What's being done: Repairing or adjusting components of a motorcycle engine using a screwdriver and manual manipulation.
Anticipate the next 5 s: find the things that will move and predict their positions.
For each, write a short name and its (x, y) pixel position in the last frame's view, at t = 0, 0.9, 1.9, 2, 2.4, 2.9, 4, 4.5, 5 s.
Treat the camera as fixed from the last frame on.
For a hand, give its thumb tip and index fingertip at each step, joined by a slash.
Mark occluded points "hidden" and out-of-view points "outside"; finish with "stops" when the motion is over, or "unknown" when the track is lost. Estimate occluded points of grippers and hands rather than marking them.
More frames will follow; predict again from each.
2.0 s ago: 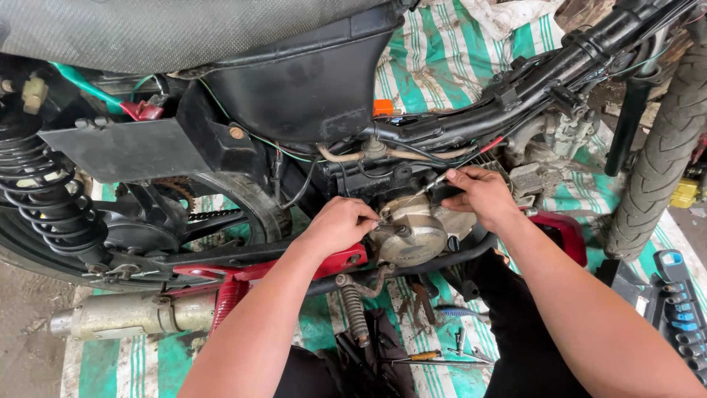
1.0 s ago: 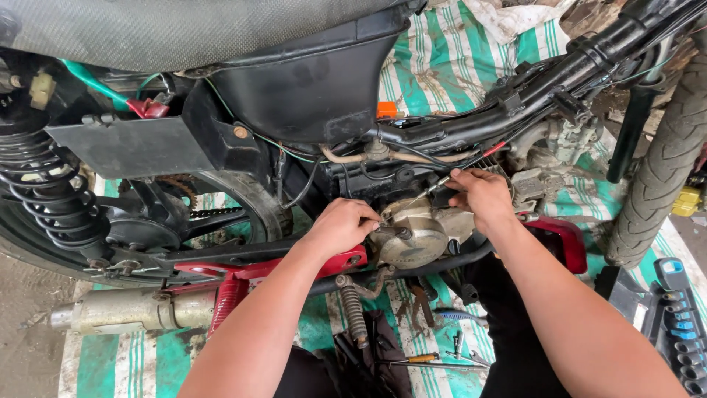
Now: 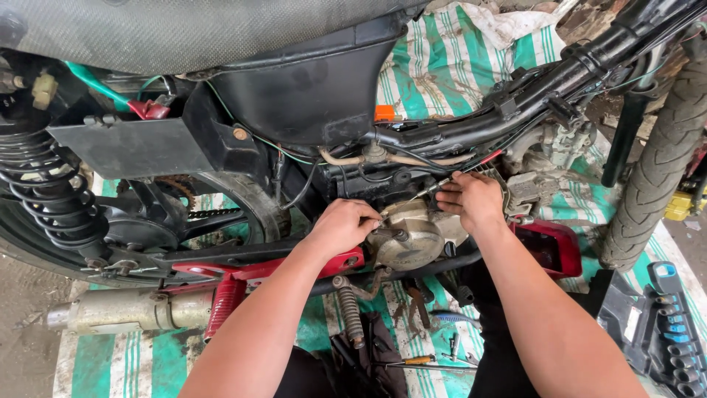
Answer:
left hand: (374, 221)/(379, 221) (376, 220)/(382, 219) (377, 223)/(381, 224) (376, 224)/(380, 224) (373, 223)/(377, 226) (438, 194)/(442, 197) (452, 171)/(449, 188) (448, 162)/(453, 168) (445, 184)/(440, 193)

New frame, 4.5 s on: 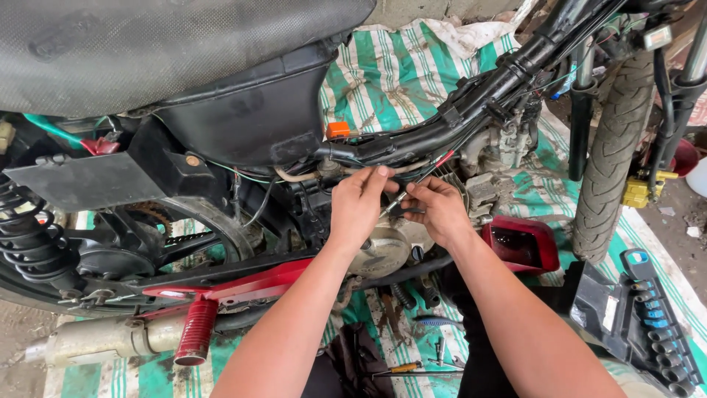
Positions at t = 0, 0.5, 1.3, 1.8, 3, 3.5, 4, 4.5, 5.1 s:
left hand: (386, 168)/(396, 174) (393, 190)/(393, 198) (368, 206)/(366, 213) (363, 214)/(368, 213) (373, 209)/(376, 212) (373, 207)/(378, 211) (371, 205)/(376, 211) (350, 205)/(357, 209) (333, 243)/(344, 225)
right hand: (408, 186)/(413, 192) (408, 185)/(413, 190) (404, 183)/(407, 186) (405, 181)/(408, 181) (406, 177)/(409, 175) (413, 171)/(413, 171) stops

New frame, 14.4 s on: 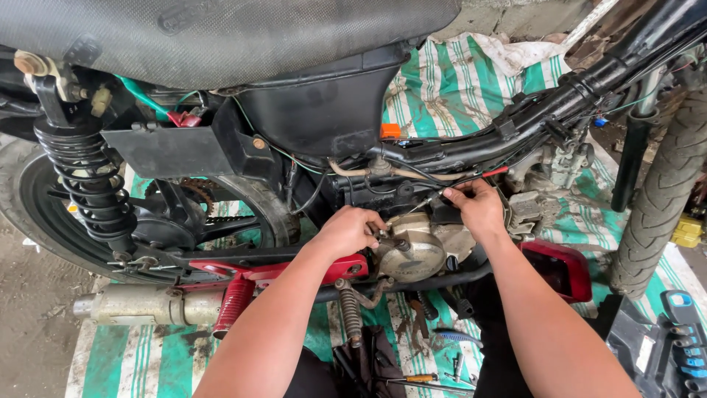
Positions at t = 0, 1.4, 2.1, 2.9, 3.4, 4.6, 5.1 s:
left hand: (374, 247)/(381, 230) (384, 228)/(393, 217) (390, 227)/(391, 232) (390, 223)/(392, 225) (401, 225)/(406, 225) (378, 249)/(385, 229) (381, 244)/(383, 228)

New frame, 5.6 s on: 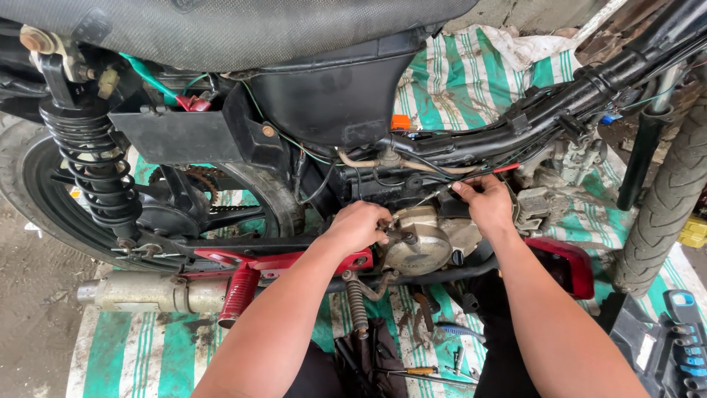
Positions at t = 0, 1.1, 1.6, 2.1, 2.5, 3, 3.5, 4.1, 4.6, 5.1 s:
left hand: (385, 239)/(386, 223) (385, 240)/(385, 224) (385, 240)/(385, 223) (383, 240)/(384, 223) (385, 240)/(386, 223) (376, 236)/(387, 229) (377, 236)/(385, 230) (378, 237)/(383, 226) (390, 223)/(389, 221) (394, 229)/(391, 230)
right hand: (457, 184)/(464, 184) (456, 185)/(464, 185) (457, 185)/(464, 185) (457, 187)/(474, 188) (408, 245)/(402, 227) (406, 245)/(401, 224) (405, 244)/(394, 225) (405, 243)/(393, 226) stops

